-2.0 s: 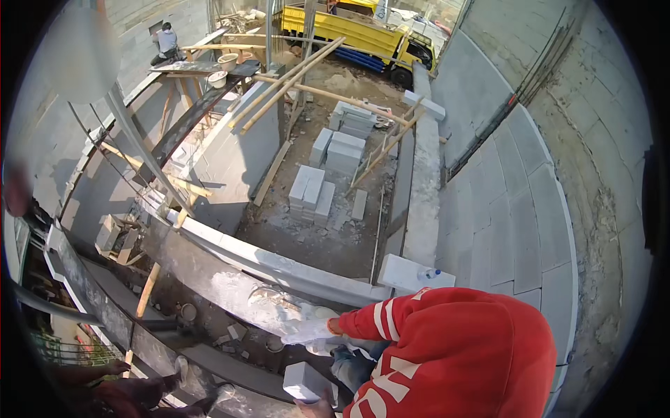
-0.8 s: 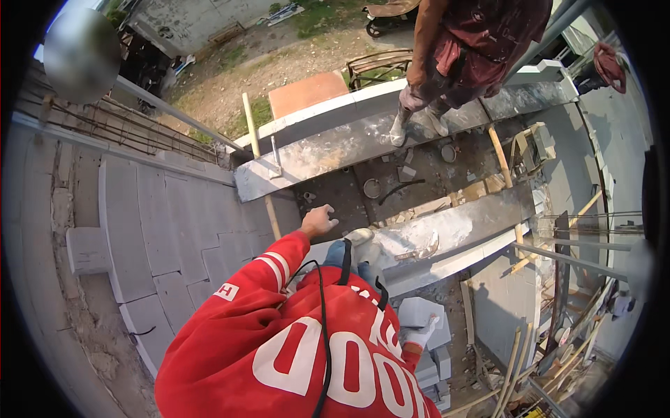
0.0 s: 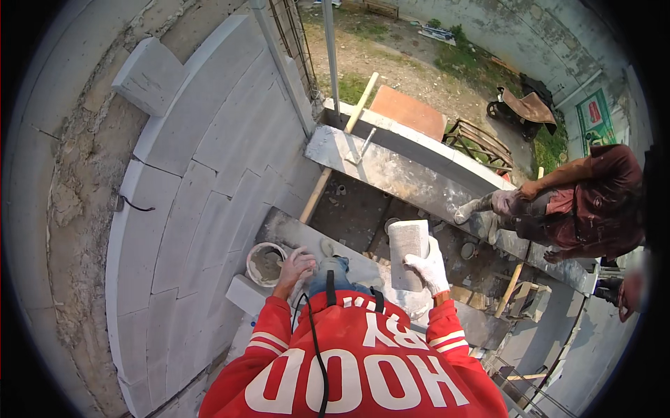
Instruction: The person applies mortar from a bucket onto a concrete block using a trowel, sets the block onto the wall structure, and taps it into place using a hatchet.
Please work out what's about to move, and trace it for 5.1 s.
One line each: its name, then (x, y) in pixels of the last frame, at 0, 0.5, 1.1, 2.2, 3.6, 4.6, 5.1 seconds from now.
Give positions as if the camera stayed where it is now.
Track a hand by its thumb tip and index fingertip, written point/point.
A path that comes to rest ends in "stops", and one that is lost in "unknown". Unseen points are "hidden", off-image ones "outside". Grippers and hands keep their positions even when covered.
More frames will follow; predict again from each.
small light-grey concrete block: (408, 254) (285, 175) (317, 40) (285, 29) (286, 36) (288, 25) (284, 21)
left hand: (312, 263)/(304, 249) (293, 204)/(273, 181) (324, 79)/(308, 60) (211, 19)/(209, 14) (272, 18)/(258, 33) stops
right hand: (407, 259)/(420, 238) (312, 200)/(335, 165) (329, 89)/(326, 66) (291, 58)/(288, 45) (286, 57)/(286, 58) (291, 51)/(287, 46) (291, 46)/(275, 36)

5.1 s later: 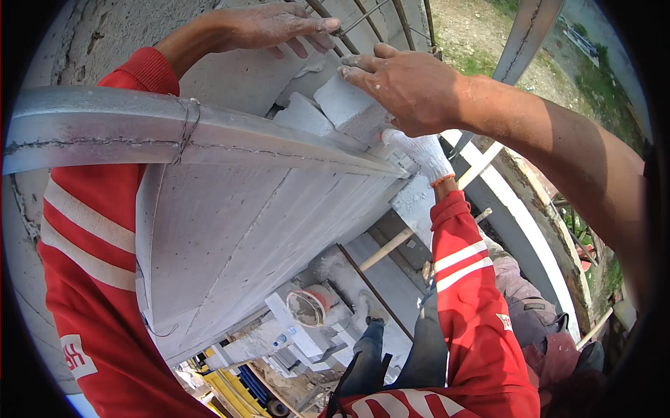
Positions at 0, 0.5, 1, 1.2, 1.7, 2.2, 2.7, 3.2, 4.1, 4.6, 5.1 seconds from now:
small light-grey concrete block: (351, 106) (338, 141) (317, 125) (317, 125) (330, 103) (354, 111) (359, 104) (353, 96) (393, 85) (455, 248) (354, 352)
left hand: (333, 31)/(312, 40) (112, 87)/(139, 61) (124, 173)/(136, 131) (131, 170)/(146, 130) (138, 162)/(157, 135) (128, 293)/(104, 250) (347, 325)/(343, 306) (332, 331)/(327, 321) (362, 329)/(356, 321) (405, 336)/(411, 319) (336, 364)/(343, 351)
right hand: (392, 108)/(355, 70) (421, 124)/(390, 78) (368, 110)/(397, 75) (345, 104)/(378, 78) (388, 102)/(388, 90) (381, 95)/(373, 91) (376, 128)/(388, 93) (385, 114)/(411, 92) (411, 94)/(361, 53) (461, 269)/(480, 224) (346, 324)/(353, 316)

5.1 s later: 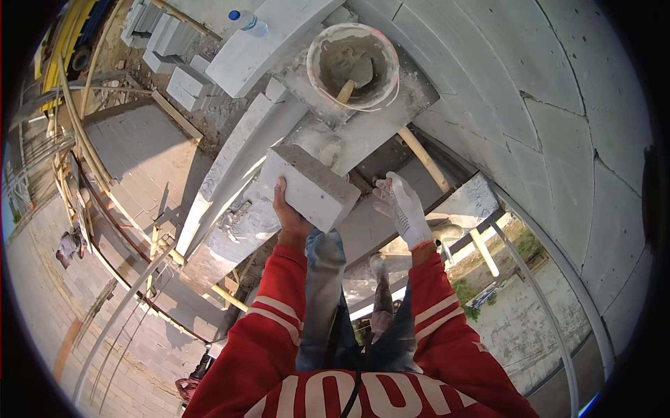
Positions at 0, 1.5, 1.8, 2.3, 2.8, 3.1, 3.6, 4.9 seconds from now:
small light-grey concrete block: (311, 188) (355, 119) (350, 118) (348, 146) (383, 154) (398, 159) (399, 171) (382, 195)
wooden-handled mortar trowel: (355, 79) (368, 77) (363, 86) (406, 149) (454, 189) (427, 185) (465, 200) (461, 196)
left hand: (283, 179)/(301, 167) (337, 108)/(332, 100) (331, 105)/(332, 99) (312, 130)/(334, 124) (354, 130)/(380, 125) (374, 134)/(397, 134) (380, 144)/(398, 143) (366, 163)/(384, 166)
right hand: (391, 184)/(389, 176) (381, 93)/(382, 93) (384, 100)/(388, 96) (414, 189)/(420, 175) (458, 219)/(464, 207) (445, 220)/(452, 208) (452, 242)/(461, 238) (483, 232)/(480, 231)

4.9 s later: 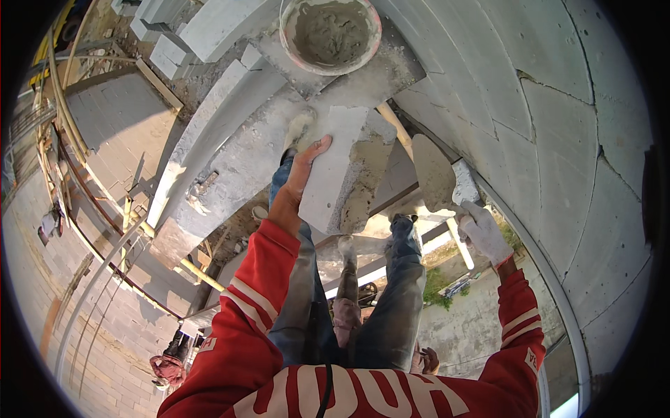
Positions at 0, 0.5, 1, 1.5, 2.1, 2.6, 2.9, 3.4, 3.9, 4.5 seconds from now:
small light-grey concrete block: (348, 170) (333, 145) (350, 144) (339, 177) (342, 136) (358, 162) (341, 204) (326, 189) (323, 172) (313, 159)
wooden-handled mortar trowel: (438, 180) (391, 205) (388, 197) (425, 156) (390, 193) (394, 184) (425, 152) (351, 41) (344, 57) (383, 126)
left hand: (329, 132)/(351, 138) (316, 115)/(334, 118) (325, 116)/(345, 118) (314, 137)/(338, 140) (304, 118)/(327, 109) (333, 126)/(353, 130) (314, 168)/(328, 172) (291, 174)/(315, 167) (289, 157)/(310, 154) (277, 143)/(301, 134)
right hand: (459, 221)/(456, 220) (434, 225)/(434, 220) (423, 230)/(432, 216) (453, 193)/(455, 182) (408, 233)/(425, 224) (434, 221)/(443, 210) (451, 187)/(457, 176) (380, 61)/(385, 53) (362, 66)/(364, 66) (400, 170)/(411, 161)

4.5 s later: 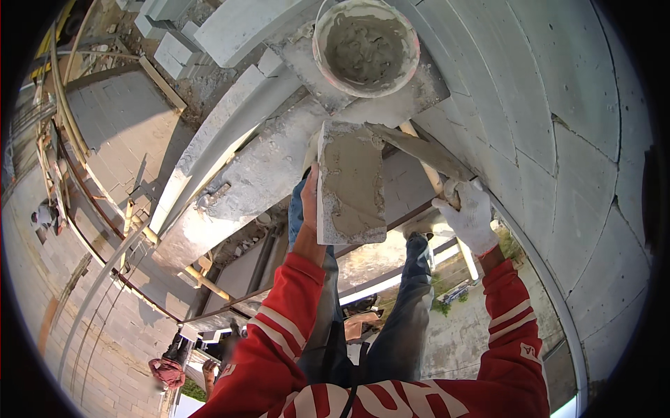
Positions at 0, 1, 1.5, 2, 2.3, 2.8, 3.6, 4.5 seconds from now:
small light-grey concrete block: (351, 183) (424, 188) (382, 209) (337, 174) (327, 162) (383, 173) (425, 165) (430, 199)
wooden-handled mortar trowel: (424, 154) (441, 236) (462, 174) (374, 69) (376, 76) (439, 168) (449, 234) (476, 239)
left hand: (313, 164)/(338, 155) (402, 157)/(419, 156) (380, 213)/(376, 181) (341, 201)/(317, 148) (333, 187)/(307, 136) (373, 206)/(367, 134) (432, 194)/(408, 143) (411, 228)/(434, 166)
right hand: (438, 200)/(449, 191) (444, 265)/(451, 255) (456, 212)/(470, 207) (390, 77)/(393, 76) (398, 94)/(410, 92) (454, 203)/(463, 190) (444, 274)/(459, 265) (492, 282)/(499, 270)

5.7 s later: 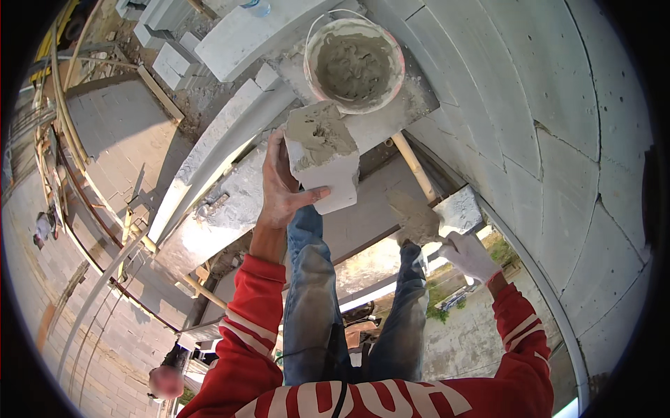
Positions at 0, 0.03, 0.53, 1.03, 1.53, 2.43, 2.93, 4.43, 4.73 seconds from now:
small light-grey concrete block: (322, 156) (318, 156) (333, 169) (499, 288) (525, 357) (568, 312) (569, 308) (568, 287) (570, 300)
wooden-handled mortar trowel: (417, 220) (416, 203) (359, 80) (359, 80) hidden hidden hidden hidden hidden
left hand: (329, 196)/(301, 128) (328, 189)/(298, 125) (297, 155)/(322, 142) (477, 289)/(491, 253) (484, 330)/(487, 312) (551, 324)/(562, 315) (569, 373)/(571, 377) (560, 306)/(573, 303) (557, 306)/(569, 299)
right hand: (442, 252)/(444, 244) (439, 242)/(443, 233) (417, 134)/(422, 137) (484, 328)/(493, 308) (509, 370)/(518, 368) (556, 315)/(578, 311) (556, 309)/(566, 316) (543, 282)/(550, 283) (549, 306)/(558, 311)

